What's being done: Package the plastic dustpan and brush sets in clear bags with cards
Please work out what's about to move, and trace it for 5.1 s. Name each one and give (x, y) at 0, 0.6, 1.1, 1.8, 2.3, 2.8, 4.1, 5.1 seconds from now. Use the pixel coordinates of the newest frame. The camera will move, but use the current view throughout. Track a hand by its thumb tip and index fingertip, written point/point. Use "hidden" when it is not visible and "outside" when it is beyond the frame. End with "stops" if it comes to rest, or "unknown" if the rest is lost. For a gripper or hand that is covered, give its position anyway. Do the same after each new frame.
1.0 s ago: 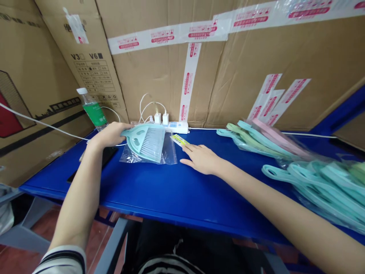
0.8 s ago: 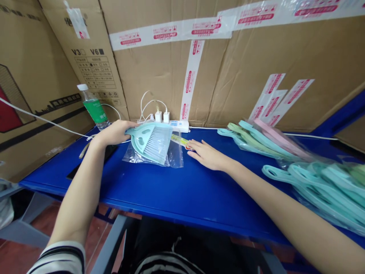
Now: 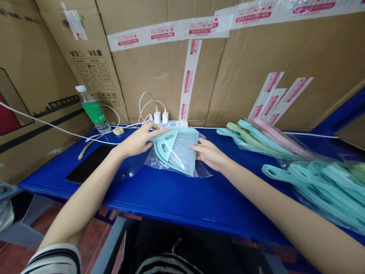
light blue dustpan: (176, 148) (187, 145) (186, 141) (187, 135) (193, 134) (188, 138) (181, 127) (196, 127)
light blue hand brush: (172, 147) (181, 143) (181, 139) (182, 136) (189, 134) (184, 142) (197, 145) (233, 156)
clear plastic bag: (178, 160) (184, 156) (182, 152) (177, 147) (147, 137) hidden (125, 149) (125, 149)
left hand: (151, 142)/(169, 132) (166, 149)/(176, 149) (161, 140)/(169, 144) (165, 139)/(154, 132) (124, 125)/(125, 124) unknown
right hand: (187, 146)/(185, 141) (192, 139)/(189, 137) (194, 137)/(191, 134) (196, 135)/(196, 132) (201, 134)/(197, 127) (197, 136)/(192, 133) (194, 148)/(197, 153) (204, 157)/(203, 155)

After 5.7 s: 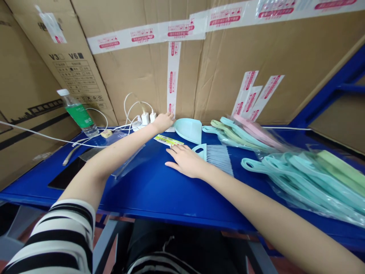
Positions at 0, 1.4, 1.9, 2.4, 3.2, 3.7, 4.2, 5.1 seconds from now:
light blue hand brush: (208, 154) (208, 152) (207, 160) (207, 166) stops
yellow label card: (168, 141) (151, 140) stops
light green dustpan: (341, 169) (341, 169) (341, 169) outside (163, 141) (164, 153) stops
green brush with grey bristles: hidden hidden hidden outside (162, 140) (164, 152) stops
clear plastic bag: hidden hidden outside outside (167, 151) (174, 159) stops
yellow label card: hidden hidden hidden hidden (174, 138) (175, 148) stops
left hand: (170, 123)/(173, 123) (167, 136)/(169, 139) unknown
right hand: (164, 164)/(165, 152) (185, 152)/(179, 152) unknown

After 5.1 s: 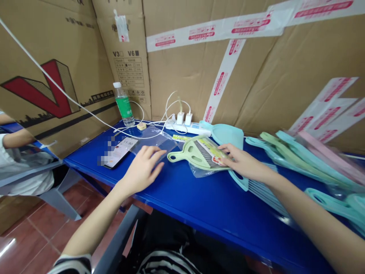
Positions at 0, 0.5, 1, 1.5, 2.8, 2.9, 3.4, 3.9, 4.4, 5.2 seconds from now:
light green dustpan: (204, 154) (205, 150) (204, 146) (203, 146) (178, 129) (180, 132) (211, 152) (214, 149) (222, 139) (222, 143)
green brush with grey bristles: (199, 153) (200, 150) (199, 145) (198, 146) (176, 130) (178, 132) (206, 149) (209, 147) (218, 138) (222, 142)
clear plastic bag: (205, 163) (204, 161) (201, 158) (200, 159) (185, 138) (189, 140) (207, 159) (209, 159) (159, 143) (169, 146)
yellow label card: (213, 151) (209, 147) (207, 144) (204, 145) hidden hidden hidden hidden (182, 137) (182, 137)
left hand: (160, 162)/(165, 155) (186, 157)/(185, 149) (183, 152)/(184, 143) (182, 152)/(184, 143) (161, 135)/(163, 127) (163, 138)/(167, 130) (186, 152)/(194, 144) (192, 160)/(203, 161) (132, 132)/(138, 138) (194, 144)/(191, 139)
right hand: (217, 158)/(213, 152) (232, 146)/(229, 144) (224, 146)/(216, 147) (219, 151)/(211, 146) (207, 132)/(201, 131) (215, 128)/(206, 126) (220, 151)/(213, 142) (225, 149)/(220, 139) (239, 141)/(234, 130) (251, 135)/(238, 130)

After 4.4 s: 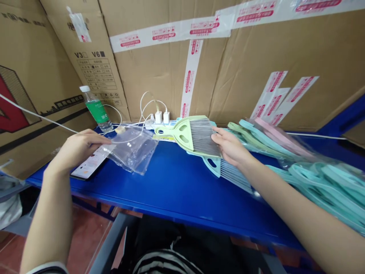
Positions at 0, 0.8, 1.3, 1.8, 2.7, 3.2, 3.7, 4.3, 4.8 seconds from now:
light green dustpan: (193, 135) (192, 138) (194, 134) (193, 123) (204, 129) (200, 125) stops
green brush with grey bristles: (190, 135) (191, 138) (195, 143) (209, 147) (221, 149) (220, 147) (224, 175) stops
clear plastic bag: (132, 148) (141, 149) stops
bagged blue dustpan and brush set: (336, 183) (336, 183) (336, 183) (336, 183) (336, 183) (324, 158) (310, 131) (188, 157) (188, 150)
left hand: (104, 140)/(112, 145) (170, 143)/(167, 139) (174, 147)/(173, 140) (177, 120)/(182, 113) (196, 119)/(201, 118) unknown
right hand: (208, 135)/(203, 125) (214, 129)/(204, 125) (187, 156)/(195, 160) (207, 155)/(208, 158) (209, 163)/(204, 156) (197, 158)/(199, 150) (187, 167)/(184, 162) (191, 146)/(188, 144) (191, 149)/(193, 141)

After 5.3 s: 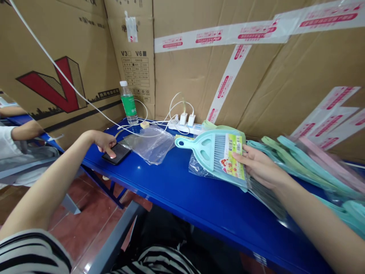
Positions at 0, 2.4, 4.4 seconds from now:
clear plastic bag: (154, 144) (174, 146) (158, 149)
bagged blue dustpan and brush set: (219, 155) (228, 156) hidden
white charging cable: (125, 126) (125, 126) (103, 132)
left hand: (117, 162)/(109, 150) (156, 155)/(164, 155) (91, 131)/(94, 135)
right hand: (227, 151)/(227, 146) (229, 150)/(234, 143) unknown

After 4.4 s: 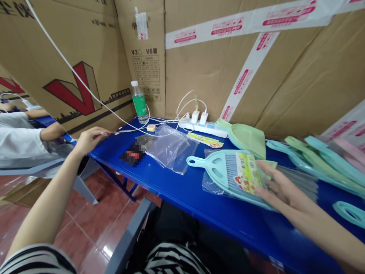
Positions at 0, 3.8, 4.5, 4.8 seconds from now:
white charging cable: (117, 132) (99, 145) (92, 155) (93, 154)
left hand: (108, 133)/(109, 136) (80, 170)/(85, 168) (116, 171)/(122, 169) (118, 169)/(125, 167)

